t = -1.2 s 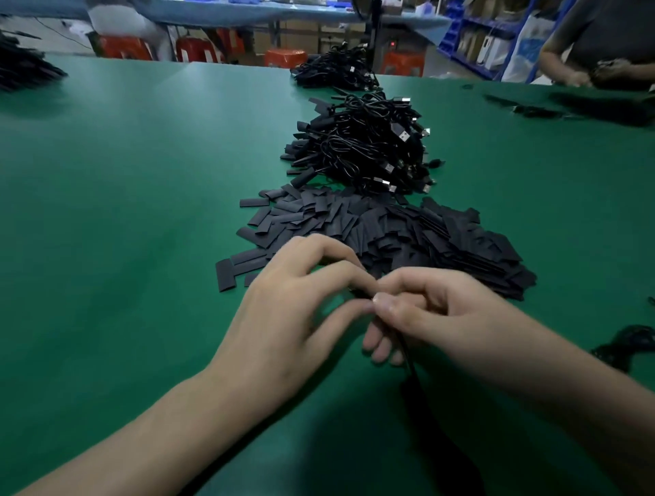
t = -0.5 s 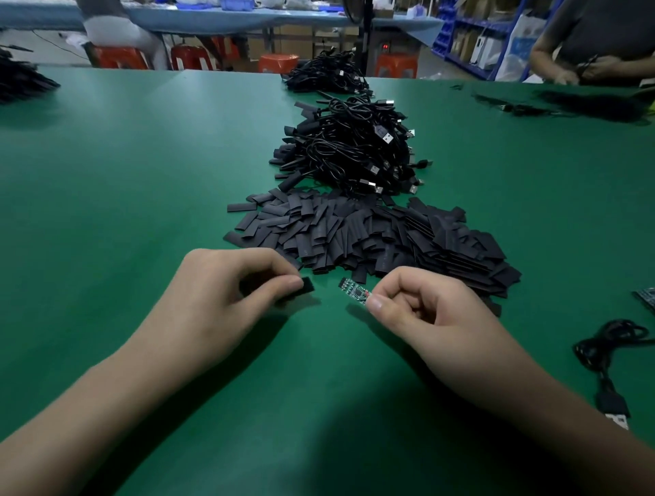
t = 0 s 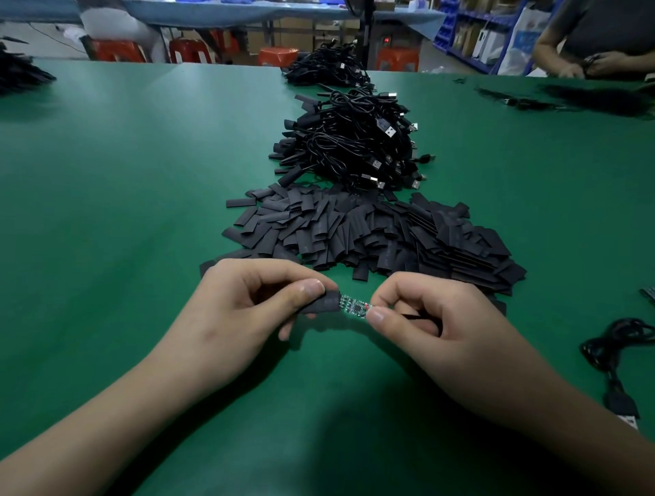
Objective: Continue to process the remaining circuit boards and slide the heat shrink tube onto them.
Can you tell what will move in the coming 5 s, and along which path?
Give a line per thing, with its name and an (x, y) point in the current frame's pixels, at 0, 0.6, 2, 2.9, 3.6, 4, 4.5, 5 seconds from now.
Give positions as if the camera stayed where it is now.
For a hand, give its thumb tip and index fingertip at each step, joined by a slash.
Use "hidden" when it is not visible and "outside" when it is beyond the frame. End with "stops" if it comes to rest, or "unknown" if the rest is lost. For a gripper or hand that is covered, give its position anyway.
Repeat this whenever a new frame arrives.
black heat shrink tube: (321, 303) (321, 320) (328, 319) (327, 298) (340, 282) (343, 273) (356, 289) (329, 263)
black USB cable with circuit board: (357, 307) (353, 327) (362, 328) (364, 304) (364, 302) (364, 309) (380, 337) (363, 308)
left hand: (321, 284)/(336, 287) (327, 300)/(334, 312) (352, 339)/(356, 312) (353, 316)/(351, 290) (347, 299)/(351, 250) (356, 306)/(342, 232) (364, 313)/(356, 238) (347, 294)/(325, 222)
right hand: (369, 312)/(383, 335) (357, 332)/(383, 348) (363, 330)/(378, 346) (363, 316)/(369, 308) (374, 302)/(370, 308) (379, 301)/(364, 301) (376, 302)/(369, 294) (358, 326)/(357, 317)

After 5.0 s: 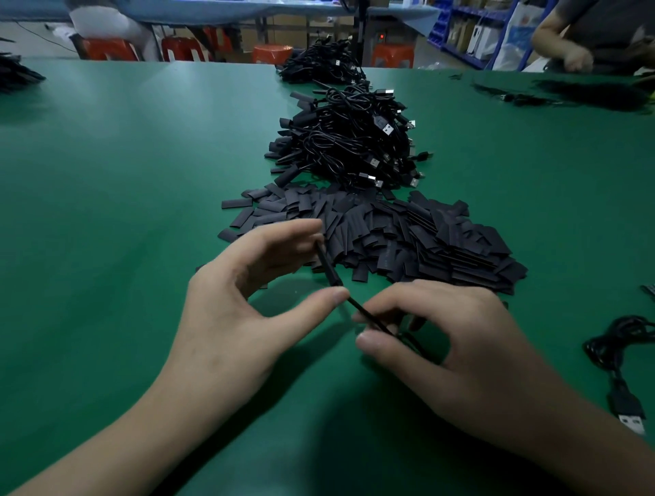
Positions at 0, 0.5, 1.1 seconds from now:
black heat shrink tube: (329, 267) (347, 158) hidden
black USB cable with circuit board: (364, 312) (388, 173) hidden
left hand: (348, 298)/(323, 225) (337, 286)/(310, 233) (347, 307)/(342, 249)
right hand: (360, 331)/(357, 322) (408, 194)/(395, 189) (310, 94)/(318, 99)

